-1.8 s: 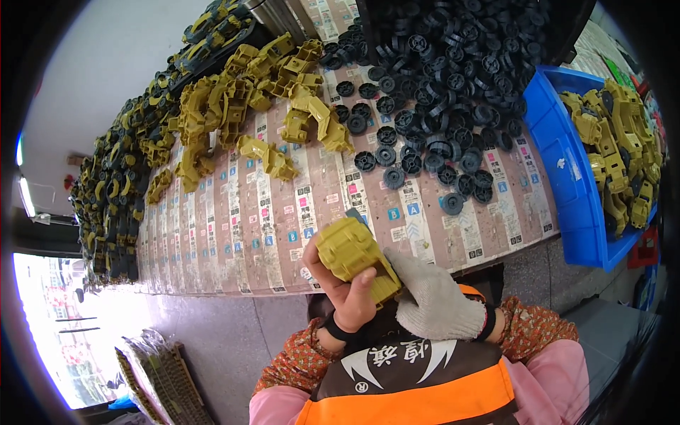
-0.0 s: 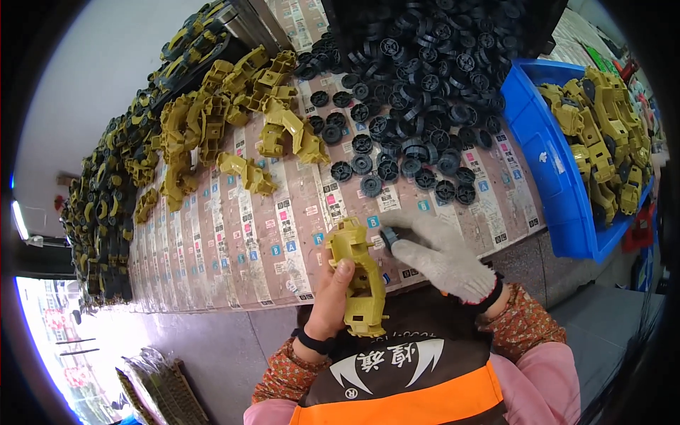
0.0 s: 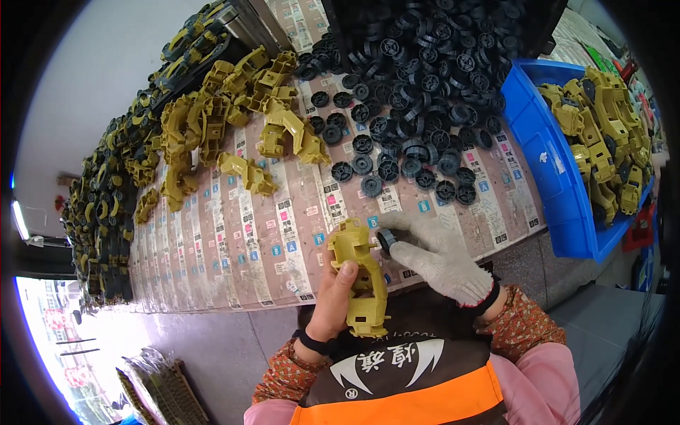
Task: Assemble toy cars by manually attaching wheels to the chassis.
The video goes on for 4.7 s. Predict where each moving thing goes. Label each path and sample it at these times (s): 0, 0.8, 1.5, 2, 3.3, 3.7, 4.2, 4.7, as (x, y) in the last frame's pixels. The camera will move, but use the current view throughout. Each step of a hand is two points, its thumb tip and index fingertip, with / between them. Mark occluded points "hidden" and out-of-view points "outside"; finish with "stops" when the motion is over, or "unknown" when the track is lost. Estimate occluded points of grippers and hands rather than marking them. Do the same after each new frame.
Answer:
yellow toy car chassis: (360, 279) (392, 278) (347, 268) (337, 264) (446, 180) (601, 111) (596, 104) (605, 107)
black plastic wheel: (387, 240) (365, 234) (349, 229) (332, 226) hidden hidden hidden hidden
black plastic wheel: (445, 191) (445, 191) (426, 213) (386, 279) hidden hidden hidden hidden
left hand: (349, 261)/(348, 235) (406, 291)/(383, 241) (327, 246)/(338, 235) (308, 249)/(314, 232) (398, 242)/(357, 165) (330, 234)/(325, 203) (239, 225)/(232, 213) (252, 158)/(228, 166)
right hand: (397, 250)/(385, 222) (419, 270)/(410, 248) (438, 218)/(438, 208) (392, 290)/(385, 267) (474, 242)/(514, 184) (603, 145)/(617, 118) (600, 132)/(601, 107) (613, 133)/(620, 97)

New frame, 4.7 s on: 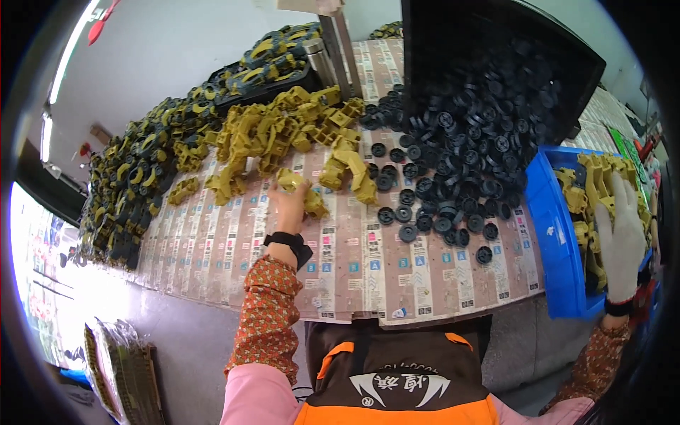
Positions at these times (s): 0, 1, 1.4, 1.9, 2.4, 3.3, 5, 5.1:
yellow toy car chassis: (302, 192) (351, 233) (376, 277) (386, 303) (396, 294) (334, 294) (381, 287) (387, 289)
black plastic wheel: (408, 233) (406, 255) (401, 272) (411, 275) (382, 267) (334, 254) (392, 259) (398, 263)
left hand: (306, 182)/(280, 182) (358, 240)/(330, 215) (384, 283)/(379, 254) (394, 301)/(381, 275) (401, 314)/(380, 273) (326, 280)/(336, 275) (388, 296)/(361, 267) (393, 302)/(368, 270)
right hand: (610, 207)/(620, 176) (416, 263)/(412, 244) (406, 284)/(402, 254) (415, 289)/(411, 260) (416, 308)/(413, 275) (439, 257)/(437, 245) (400, 312)/(394, 295) (400, 311)/(394, 296)

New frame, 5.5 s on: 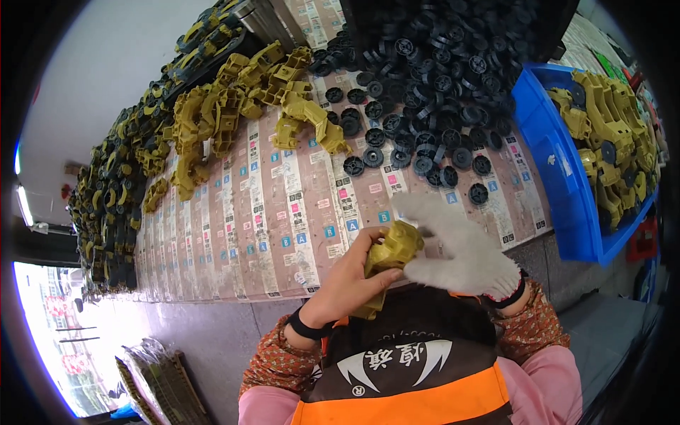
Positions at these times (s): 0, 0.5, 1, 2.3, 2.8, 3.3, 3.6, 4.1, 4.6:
yellow toy car chassis: (385, 266) (384, 237) (374, 254) (402, 263) (363, 256) (355, 250) (354, 244) (358, 254) (462, 204)
black plastic wheel: (478, 193) (478, 193) (475, 203) hidden (373, 220) (353, 209) (348, 203) hidden hidden
black plastic wheel: (481, 166) (481, 166) (481, 166) (481, 166) (472, 171) (436, 208) (405, 256) hidden hidden
left hand: (397, 270)/(381, 229) (347, 229)/(354, 200) (372, 233)/(379, 223) (407, 277)/(389, 227) (370, 240)/(348, 209) (347, 229)/(345, 215) (339, 226)/(337, 212) (377, 258)/(307, 225) (448, 245)/(406, 168)
right hand: (418, 254)/(411, 212) (445, 259)/(444, 246) (480, 203)/(481, 189) (435, 251)/(425, 236) (471, 188)/(469, 178) (437, 217)/(432, 201) (405, 270)/(395, 245) (407, 288)/(399, 254) (481, 272)/(528, 210)

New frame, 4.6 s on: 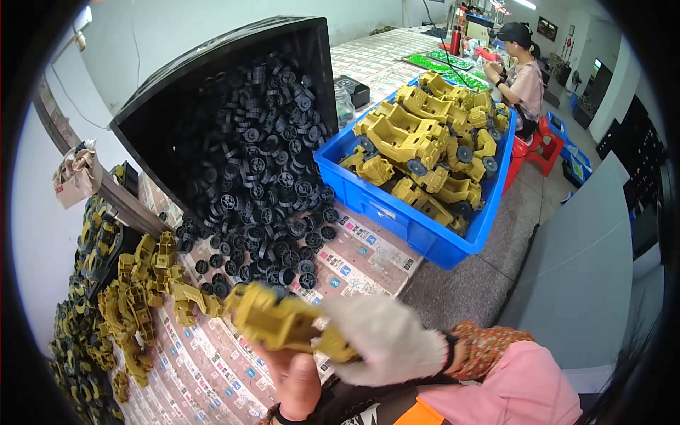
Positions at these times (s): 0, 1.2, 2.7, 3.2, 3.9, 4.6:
yellow toy car chassis: (183, 305) (183, 305) (268, 380) (293, 380) (304, 370) (264, 372)
black plastic wheel: (307, 280) (307, 280) (298, 331) (288, 351) (266, 350) (247, 348)
black plastic wheel: (298, 294) (298, 294) (298, 294) (298, 294) (298, 294) (302, 344)
left hand: (293, 354)/(250, 315) (174, 333)/(162, 327) (263, 382)/(268, 366) (296, 377)/(284, 363) (316, 378)/(292, 365) (256, 367)/(260, 358)
right hand: (337, 354)/(328, 301) (460, 202)/(459, 172) (305, 333)/(290, 322) (297, 356)/(280, 340) (311, 353)/(305, 346) (299, 346)/(294, 338)

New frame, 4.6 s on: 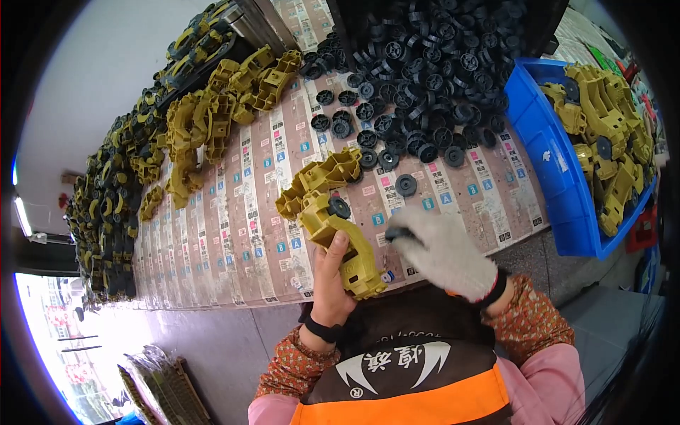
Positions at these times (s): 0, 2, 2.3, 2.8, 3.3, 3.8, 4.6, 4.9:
yellow toy car chassis: (342, 244) (370, 233) (343, 257) (360, 269) (379, 261) (374, 259) (341, 240) (346, 243)
black plastic wheel: (406, 186) (406, 186) (404, 185) (381, 222) (385, 222) (389, 222) (331, 195) (336, 199)
black plastic wheel: (427, 153) (427, 153) (427, 153) (427, 153) (427, 153) (423, 155) (388, 250) (389, 250)
left hand: (339, 234)/(345, 226) (322, 248)/(330, 206) (333, 236)/(333, 219) (349, 243)/(344, 216) (395, 266)/(359, 217) (390, 248)/(360, 201) (337, 222)/(301, 194) (348, 226)/(297, 198)
right hand: (405, 236)/(404, 223) (419, 250)/(413, 247) (412, 211)/(415, 199) (394, 230)/(384, 208) (406, 248)/(396, 221) (429, 175)/(427, 161) (395, 258)/(394, 240) (399, 258)/(390, 238)

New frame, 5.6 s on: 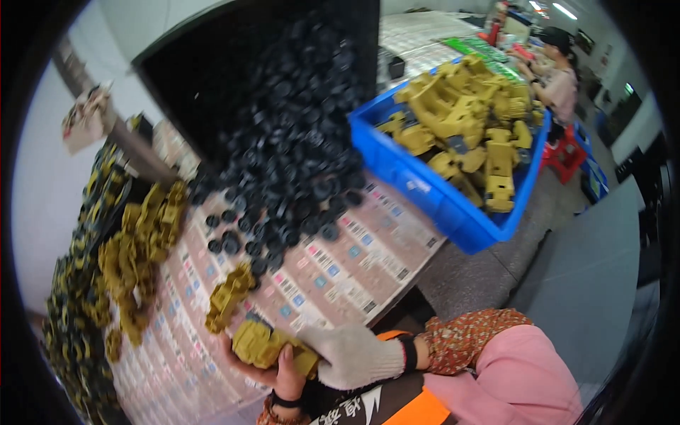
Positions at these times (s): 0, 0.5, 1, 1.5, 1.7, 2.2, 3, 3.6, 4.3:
yellow toy car chassis: (274, 348) (477, 126) hidden hidden hidden hidden hidden hidden hidden
yellow toy car chassis: (229, 296) (229, 296) (229, 296) (229, 296) (235, 287) (228, 347) (272, 349) (291, 351) (294, 342)
black plastic wheel: hidden hidden hidden hidden hidden hidden (326, 289) (295, 320) hidden
left hand: (283, 348)/(216, 334) (268, 322)/(237, 283) (210, 341)/(199, 328) (214, 310)/(191, 290) (251, 299)/(227, 266) (227, 346)/(226, 314) (258, 338)/(276, 326) (292, 342)/(275, 322) (317, 343)/(282, 324)
right hand: (315, 361)/(313, 345) (488, 185)/(525, 142) (512, 118)/(523, 97) (540, 156)/(542, 120) (422, 240)/(405, 201) (289, 242)/(281, 242) (335, 295)/(324, 282) (304, 320)/(291, 308) (313, 338)/(297, 318)

